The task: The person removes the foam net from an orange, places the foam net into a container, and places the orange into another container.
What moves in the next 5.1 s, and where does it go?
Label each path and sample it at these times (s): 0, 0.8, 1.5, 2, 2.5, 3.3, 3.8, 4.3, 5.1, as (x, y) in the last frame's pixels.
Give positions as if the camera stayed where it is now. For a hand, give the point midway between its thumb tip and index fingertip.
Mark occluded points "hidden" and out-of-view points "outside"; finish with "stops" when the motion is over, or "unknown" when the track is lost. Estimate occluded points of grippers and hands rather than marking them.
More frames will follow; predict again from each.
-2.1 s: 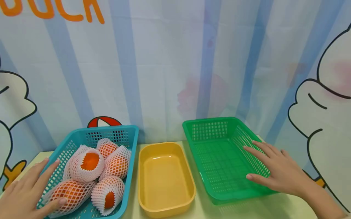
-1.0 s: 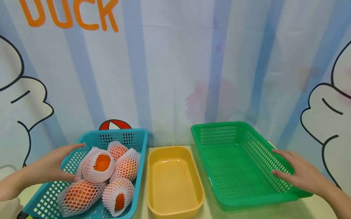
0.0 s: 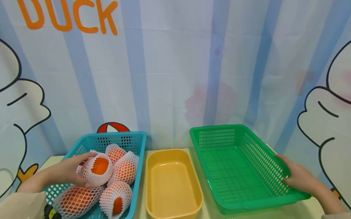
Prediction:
orange: (97, 168) (99, 169) (101, 169) (101, 168) (97, 166) (91, 163) (91, 160) (90, 156) (88, 153)
white foam net: (96, 169) (99, 170) (103, 169) (104, 168) (101, 167) (97, 164) (97, 161) (96, 158) (95, 154)
left hand: (102, 165) (107, 163) (111, 162) (111, 161) (108, 158) (102, 156) (103, 154) (102, 151) (101, 148)

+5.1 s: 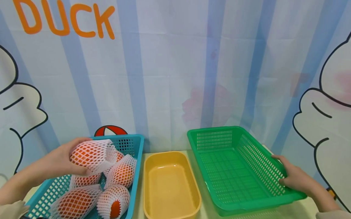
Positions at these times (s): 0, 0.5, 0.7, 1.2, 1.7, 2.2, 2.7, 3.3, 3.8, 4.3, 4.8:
orange: (86, 156) (87, 154) (88, 154) (90, 152) (92, 152) (95, 152) (99, 152) (102, 152) (104, 152) (105, 154) (107, 153)
white foam net: (93, 157) (94, 155) (95, 156) (98, 154) (100, 154) (103, 153) (107, 153) (110, 154) (112, 153) (114, 155) (115, 155)
left hand: (99, 151) (100, 149) (101, 149) (103, 147) (106, 147) (108, 146) (111, 146) (113, 147) (115, 147) stops
right hand: (267, 163) (267, 164) (267, 163) (267, 164) (267, 164) (267, 163) (267, 164) (267, 164) (264, 162) (268, 160) (270, 157)

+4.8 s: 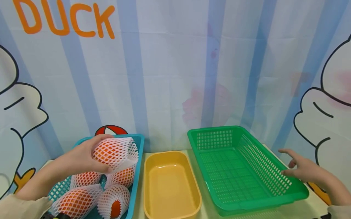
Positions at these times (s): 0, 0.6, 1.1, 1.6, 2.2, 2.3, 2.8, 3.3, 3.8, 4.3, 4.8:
orange: (108, 153) (109, 154) (114, 154) (119, 154) (122, 154) (123, 154) (125, 154) (128, 154) (131, 154) (133, 154) (136, 155)
white foam net: (116, 155) (117, 155) (122, 156) (126, 155) (130, 156) (130, 155) (132, 155) (135, 155) (137, 155) (140, 156) (142, 156)
left hand: (118, 148) (120, 149) (124, 149) (128, 147) (131, 148) (132, 148) (133, 148) (136, 149) (138, 148) (141, 149) (143, 149)
right hand: (271, 157) (270, 155) (268, 153) (264, 152) (260, 150) (259, 150) (253, 147) (249, 145) (246, 145) (243, 144) (241, 143)

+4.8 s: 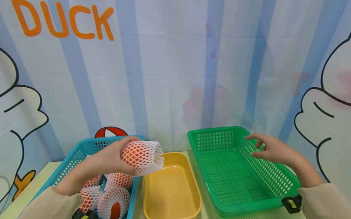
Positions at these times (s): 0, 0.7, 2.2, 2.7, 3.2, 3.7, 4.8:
orange: (136, 156) (139, 157) (146, 158) (147, 158) (149, 158) (152, 158) (164, 155)
white foam net: (142, 158) (145, 158) (152, 159) (153, 159) (155, 160) (158, 159) (170, 157)
left hand: (143, 150) (145, 151) (152, 152) (153, 152) (155, 153) (156, 152) (167, 152)
right hand: (241, 144) (237, 142) (229, 143) (225, 144) (221, 142) (218, 142) (211, 142)

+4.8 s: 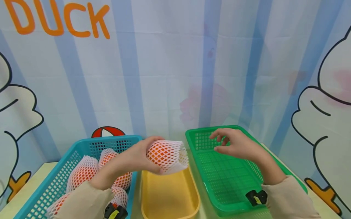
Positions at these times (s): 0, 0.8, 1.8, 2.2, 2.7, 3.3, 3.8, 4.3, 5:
orange: (161, 155) (168, 155) (171, 155) (171, 154) (173, 153) (178, 149) (182, 152) (189, 150) (199, 143)
white foam net: (167, 156) (174, 156) (175, 156) (174, 154) (173, 154) (173, 152) (171, 154) (168, 153) (168, 159)
left hand: (165, 151) (172, 150) (174, 151) (173, 149) (173, 149) (175, 145) (166, 151) (160, 151) (160, 154)
right hand: (209, 141) (197, 145) (183, 150) (177, 152) (174, 153) (175, 149) (180, 150) (186, 146) (196, 140)

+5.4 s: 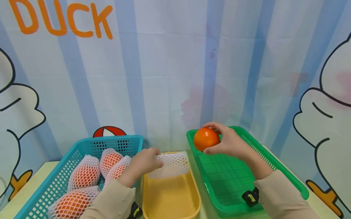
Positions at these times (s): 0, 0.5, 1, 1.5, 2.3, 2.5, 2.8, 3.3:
orange: (206, 140) (208, 144) (207, 156) (210, 164) (214, 171) stops
white foam net: (168, 165) (166, 185) stops
left hand: (162, 156) (162, 159) (160, 159) (162, 157) (154, 154) (149, 155) (134, 159) (112, 168)
right hand: (201, 137) (203, 141) (201, 153) (201, 159) (204, 149) (210, 146) (222, 142) (235, 142)

